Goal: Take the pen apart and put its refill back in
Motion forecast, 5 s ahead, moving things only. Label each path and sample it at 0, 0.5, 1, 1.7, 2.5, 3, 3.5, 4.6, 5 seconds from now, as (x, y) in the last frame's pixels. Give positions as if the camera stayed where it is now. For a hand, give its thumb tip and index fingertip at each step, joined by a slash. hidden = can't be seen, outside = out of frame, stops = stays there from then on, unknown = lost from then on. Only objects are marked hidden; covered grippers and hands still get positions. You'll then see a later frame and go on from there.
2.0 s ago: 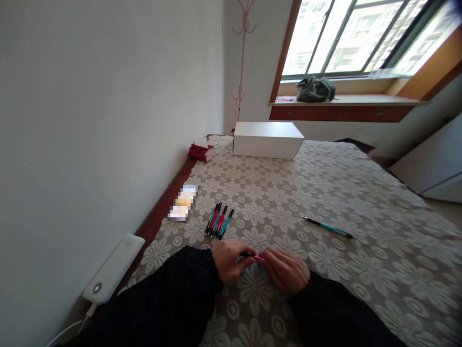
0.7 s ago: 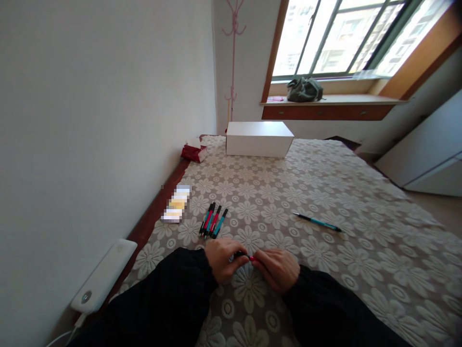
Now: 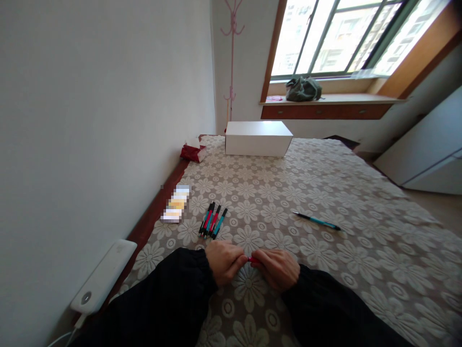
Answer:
red pen barrel: (254, 260) (254, 260) (254, 259) (254, 255) (255, 256) (253, 255) (254, 255) (265, 239) (276, 235)
black pen grip section: (245, 258) (245, 256) (244, 255) (243, 253) (242, 254) (238, 252) (244, 254) (239, 243) (243, 245)
left hand: (247, 259)/(238, 265) (247, 262)/(242, 261) (248, 261)/(245, 257) (246, 259)/(245, 253) (249, 261)/(246, 253) (247, 256)/(244, 255) (244, 252)/(237, 260) (238, 245)/(244, 246) (241, 250)/(248, 248)
right hand: (253, 261)/(256, 266) (253, 259)/(257, 265) (253, 258)/(257, 265) (253, 257)/(252, 258) (255, 256)/(253, 257) (254, 257)/(251, 258) (255, 255)/(251, 255) (267, 242)/(263, 239) (258, 252)/(253, 251)

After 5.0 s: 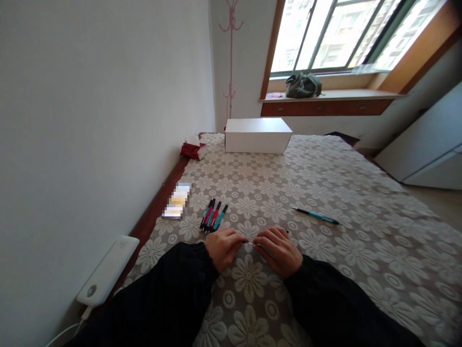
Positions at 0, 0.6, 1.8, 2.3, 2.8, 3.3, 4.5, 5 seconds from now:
thin white pen refill: (251, 242) (254, 240) (253, 238) (255, 237) (255, 243) (255, 244) (259, 249) (261, 252)
left hand: (242, 245)/(249, 243) (241, 247)/(250, 244) (237, 238)/(246, 238) (235, 237)/(244, 236) (236, 240)/(240, 236) (245, 245)/(243, 242) (239, 251)/(240, 249) (241, 250)/(241, 249)
right hand: (258, 246)/(253, 246) (264, 241)/(257, 243) (268, 237)/(262, 239) (268, 237)/(263, 239) (266, 243)/(260, 245) (265, 245)/(259, 246) (264, 249)/(260, 250) (260, 250)/(260, 253)

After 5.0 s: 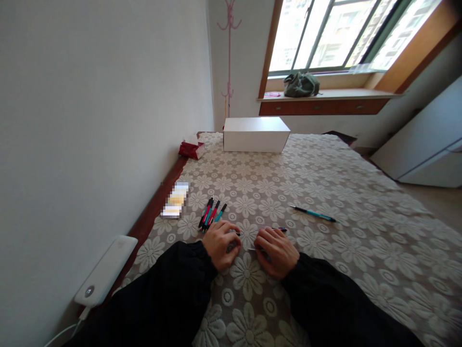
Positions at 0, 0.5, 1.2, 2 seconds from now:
left hand: (239, 249)/(240, 248) (239, 246)/(240, 246) (239, 248)/(240, 248) (234, 232)/(235, 232)

